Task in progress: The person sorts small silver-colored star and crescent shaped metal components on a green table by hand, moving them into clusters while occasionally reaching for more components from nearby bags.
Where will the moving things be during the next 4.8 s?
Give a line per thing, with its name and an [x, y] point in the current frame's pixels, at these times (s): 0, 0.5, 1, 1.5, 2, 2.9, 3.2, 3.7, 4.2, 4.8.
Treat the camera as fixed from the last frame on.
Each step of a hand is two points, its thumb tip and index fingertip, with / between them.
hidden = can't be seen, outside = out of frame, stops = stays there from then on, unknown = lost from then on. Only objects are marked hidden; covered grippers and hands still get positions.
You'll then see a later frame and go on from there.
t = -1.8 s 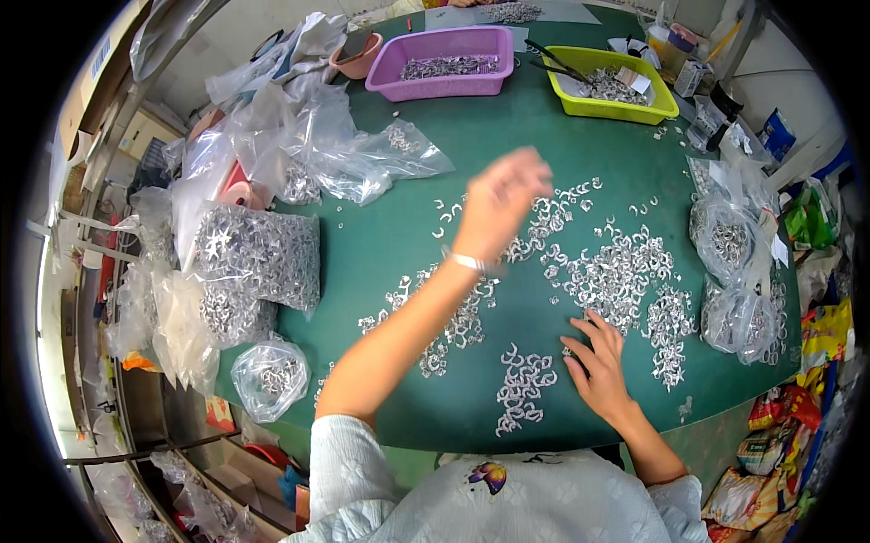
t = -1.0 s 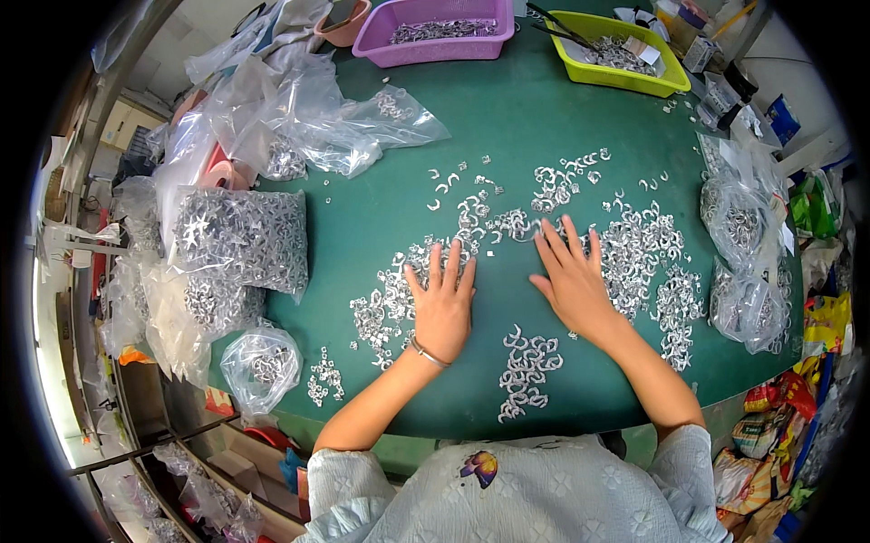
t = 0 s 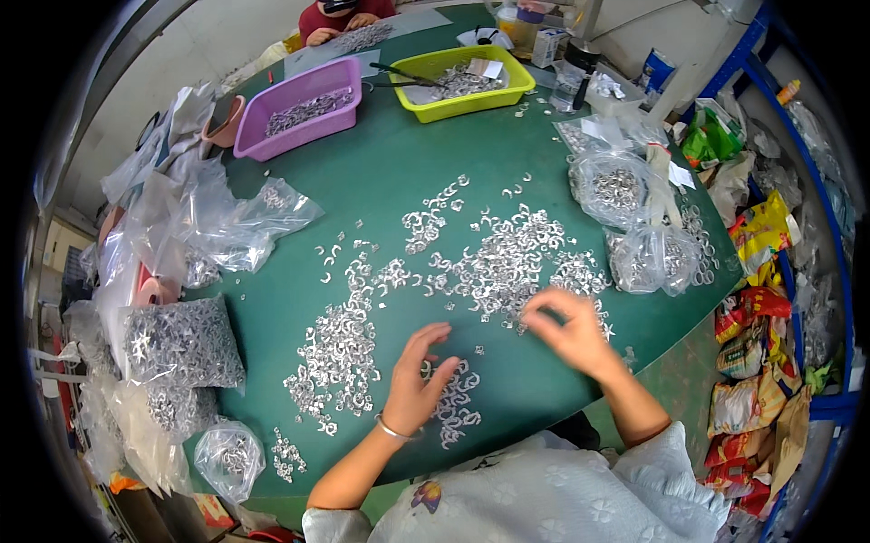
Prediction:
large pile of silver metal pieces: [508, 261] [508, 261] [517, 249] [546, 246] stops
left hand: [453, 360]/[450, 335] [435, 363]/[432, 338] [426, 326]/[426, 292] [391, 345]/[393, 308] [426, 360]/[428, 326] [443, 388]/[460, 357] [433, 358]/[436, 326] [426, 352]/[423, 324] [447, 364]/[448, 339] [455, 371]/[460, 346]
right hand: [529, 318]/[532, 310] [618, 268]/[620, 260] [472, 317]/[461, 285] [467, 280]/[459, 246] [461, 337]/[443, 309] [497, 348]/[483, 316] [487, 352]/[472, 323] [479, 337]/[479, 330] [473, 339]/[468, 328] [473, 337]/[457, 331]

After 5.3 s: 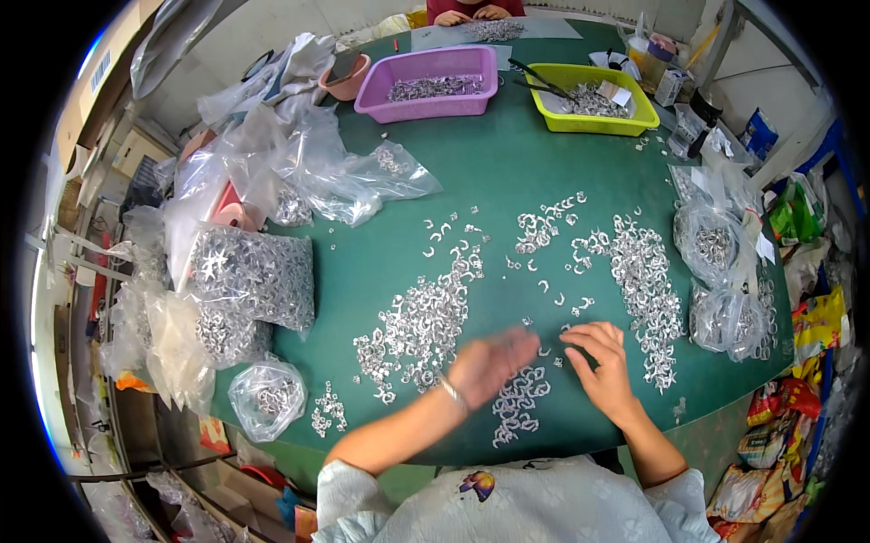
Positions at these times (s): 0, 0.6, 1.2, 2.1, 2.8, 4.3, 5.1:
bunch of silver crescent pieces: [521, 400] [521, 400] [521, 400] [521, 400] [521, 400] [536, 388] [537, 394]
left hand: [506, 323]/[523, 320] [526, 320]/[533, 289] [532, 379]/[549, 357] [538, 372]/[557, 353] [205, 533]/outside [518, 376]/[537, 341] [499, 358]/[524, 323]
right hand: [563, 355]/[560, 342] [598, 338]/[597, 326] [561, 384]/[567, 347] [578, 367]/[586, 324] [539, 374]/[541, 330] [557, 378]/[556, 339] [569, 296]/[582, 263]

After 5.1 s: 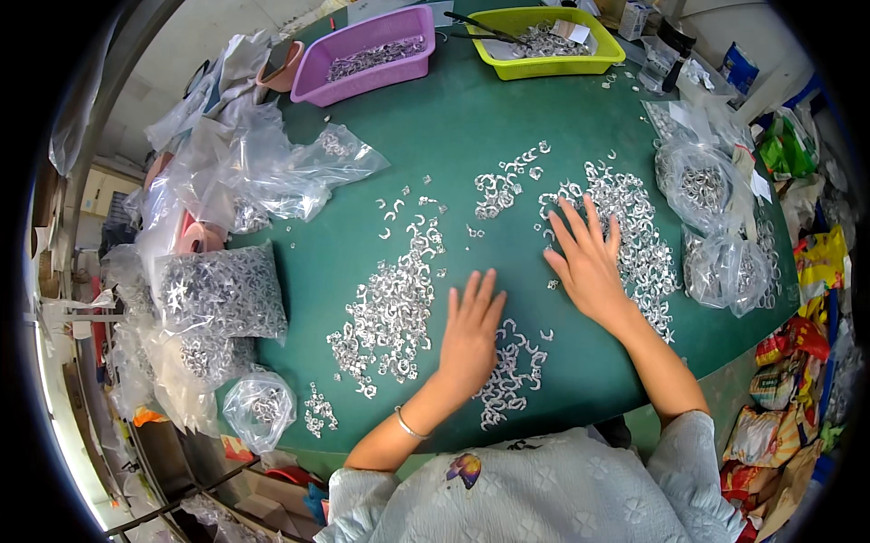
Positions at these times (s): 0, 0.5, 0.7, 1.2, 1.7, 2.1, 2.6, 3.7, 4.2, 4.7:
bunch of silver crescent pieces: [513, 372] [513, 372] [513, 372] [513, 372] [514, 370] [496, 359] [499, 352] [519, 361] [507, 377] [517, 376]
left hand: [479, 334]/[500, 294] [485, 340]/[499, 295] [510, 348]/[525, 313] [510, 356]/[530, 327] [528, 350]/[548, 323] [546, 331]/[551, 321] [527, 360]/[546, 335] [503, 377]/[511, 354] [516, 432]/[546, 423] [532, 417]/[567, 413]
right hand: [546, 258]/[556, 220] [524, 339]/[523, 299] [551, 272]/[550, 241] [576, 328]/[576, 290] [575, 353]/[572, 324] [584, 343]/[585, 321] [565, 342]/[564, 308] [560, 312]/[551, 286] [535, 372]/[516, 350] [559, 373]/[548, 345]

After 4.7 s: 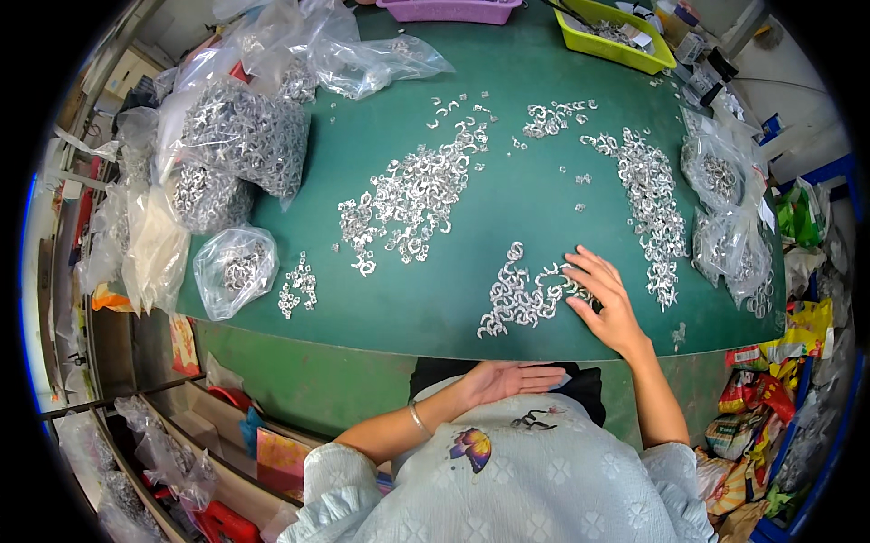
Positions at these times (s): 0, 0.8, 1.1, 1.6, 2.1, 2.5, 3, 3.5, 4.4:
bunch of silver crescent pieces: [523, 296] [509, 303] [507, 305] [495, 337] [497, 357] [502, 371] [491, 375] [489, 363] [192, 199]
left hand: [524, 351]/[557, 360] [515, 329]/[558, 345] [519, 333]/[545, 346] [491, 341]/[519, 346] [485, 342]/[513, 344] [496, 331]/[536, 347] [486, 334]/[514, 345] [482, 331]/[507, 343] [169, 201]/[175, 185]
right hand: [564, 305]/[561, 269] [532, 390]/[528, 355] [529, 367]/[525, 329] [516, 402]/[504, 372] [498, 399]/[474, 374] [496, 289]/[485, 254] [508, 394]/[487, 374] [518, 366]/[508, 359] [501, 345]/[489, 339]

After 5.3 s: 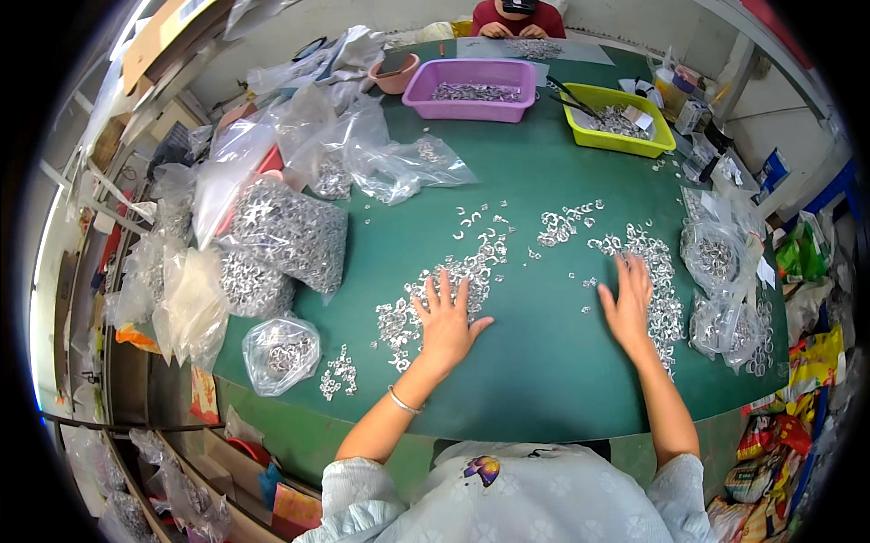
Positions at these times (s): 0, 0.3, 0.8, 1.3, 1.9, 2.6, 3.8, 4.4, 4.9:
silver star piece: hidden hidden [425, 287] [421, 286] [417, 285] [418, 278] [236, 194] hidden hidden
pile of mixed silver pieces: [435, 296] [431, 304] [433, 307] [442, 313] [440, 321] [440, 321] [440, 321] [428, 310] [429, 308]
left hand: [483, 318]/[462, 279] [503, 325]/[498, 292] [450, 360]/[437, 329] [428, 292]/[417, 277] [423, 294]/[418, 288] [430, 293]/[426, 284] [249, 193]/[241, 184] [455, 356]/[441, 327] [460, 321]/[463, 291]
right hand: [600, 289]/[615, 259] [554, 230]/[565, 204] [481, 331]/[472, 297] [490, 301]/[483, 267] [523, 330]/[513, 308] [493, 336]/[474, 307] [530, 363]/[533, 326] [523, 343]/[513, 323] [520, 340]/[513, 315]

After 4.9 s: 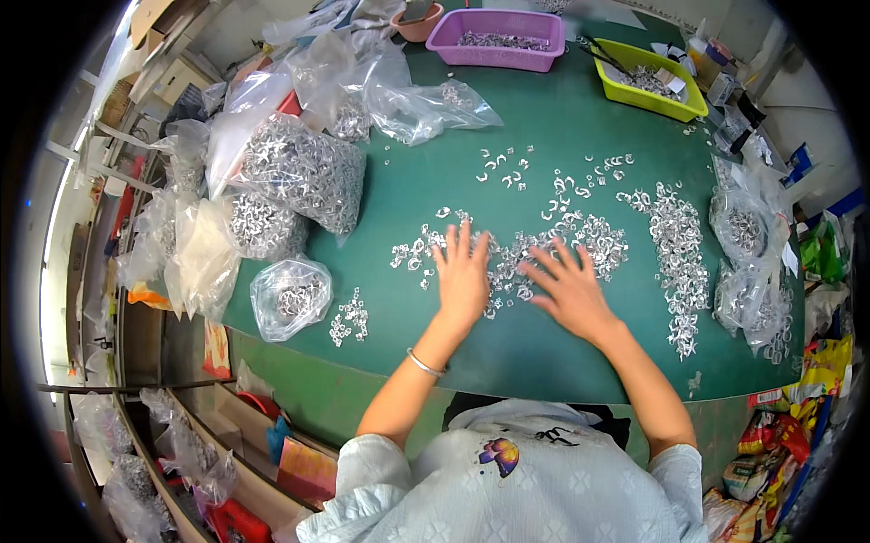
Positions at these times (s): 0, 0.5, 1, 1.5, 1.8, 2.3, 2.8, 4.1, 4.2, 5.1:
left hand: [480, 268]/[485, 237] [471, 308]/[478, 272] [506, 346]/[525, 309] [519, 358]/[544, 324] [531, 352]/[551, 318] [521, 301]/[535, 271] [510, 286]/[526, 259] [546, 303]/[561, 269] [536, 306]/[547, 272] [512, 351]/[541, 324]
right hand: [542, 292]/[536, 265] [561, 313]/[560, 277] [547, 333]/[549, 289] [547, 311]/[552, 267] [545, 318]/[546, 275] [563, 351]/[567, 311] [591, 315]/[598, 275] [574, 296]/[584, 257] [576, 310]/[582, 270] [583, 360]/[582, 321]

